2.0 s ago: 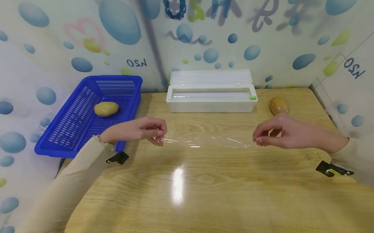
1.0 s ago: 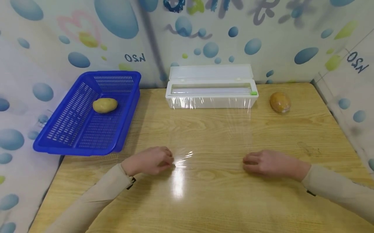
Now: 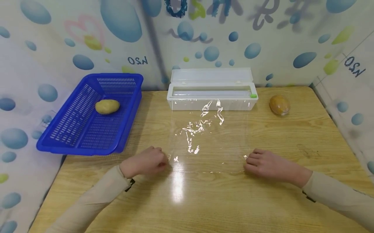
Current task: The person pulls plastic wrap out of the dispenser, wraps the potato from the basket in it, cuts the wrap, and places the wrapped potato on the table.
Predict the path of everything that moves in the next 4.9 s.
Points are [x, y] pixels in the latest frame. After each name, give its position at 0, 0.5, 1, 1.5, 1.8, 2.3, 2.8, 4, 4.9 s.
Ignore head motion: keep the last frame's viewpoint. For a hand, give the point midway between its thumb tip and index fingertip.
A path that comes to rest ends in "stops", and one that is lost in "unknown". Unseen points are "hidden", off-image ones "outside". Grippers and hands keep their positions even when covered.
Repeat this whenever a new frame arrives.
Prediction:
yellow potato: [108, 107] [108, 107] [108, 107] [109, 107] [110, 107] [109, 110] [114, 99] [193, 128] [215, 142]
left hand: [159, 166] [144, 124] [114, 97] [112, 101] [110, 106] [107, 110] [116, 100] [191, 130] [217, 144]

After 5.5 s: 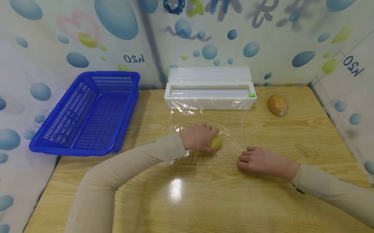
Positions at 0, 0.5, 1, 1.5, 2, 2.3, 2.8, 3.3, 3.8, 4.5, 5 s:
left hand: [213, 144] [213, 141] [188, 158] [172, 158] [168, 162] [167, 152] [168, 144] [167, 138] [169, 139] [172, 139] [169, 143]
right hand: [240, 165] [241, 162] [243, 154] [245, 147] [248, 155] [248, 148] [245, 140] [241, 138] [238, 140] [233, 139] [237, 145]

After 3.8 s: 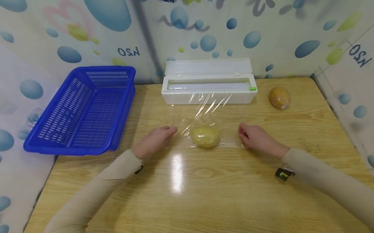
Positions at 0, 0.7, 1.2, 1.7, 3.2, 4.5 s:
yellow potato: [206, 137] [206, 137] [206, 137] [206, 137] [207, 139] [206, 128]
left hand: [167, 136] [170, 136] [167, 140] [169, 141] [198, 134] [196, 121]
right hand: [238, 136] [233, 135] [237, 141] [236, 144] [206, 134] [208, 128]

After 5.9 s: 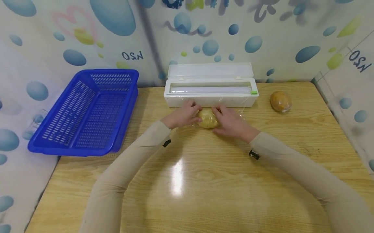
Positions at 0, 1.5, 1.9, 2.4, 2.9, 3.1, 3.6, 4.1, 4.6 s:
left hand: [199, 115] [191, 117] [187, 118] [183, 120] [184, 117] [190, 111] [217, 98] [247, 94] [251, 93]
right hand: [210, 119] [216, 115] [218, 115] [220, 115] [229, 108] [239, 102] [245, 96] [248, 96] [249, 96]

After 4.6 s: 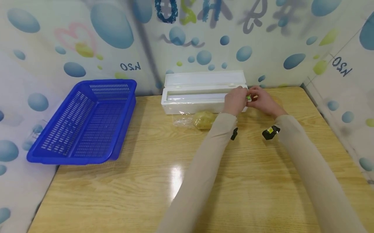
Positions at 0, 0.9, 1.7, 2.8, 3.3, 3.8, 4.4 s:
green slide cutter: [248, 98] hidden hidden hidden [166, 100] [167, 100] hidden
left hand: [243, 98] [241, 99] [227, 98] [165, 100] [161, 101] [163, 99] [171, 103]

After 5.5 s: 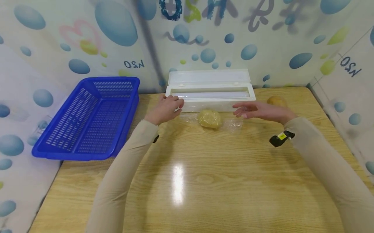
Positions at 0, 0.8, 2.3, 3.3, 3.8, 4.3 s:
left hand: [177, 109] [182, 118] [181, 120] [174, 114] [194, 113] [198, 115]
right hand: [234, 112] [226, 118] [227, 123] [234, 114] [210, 113] [208, 117]

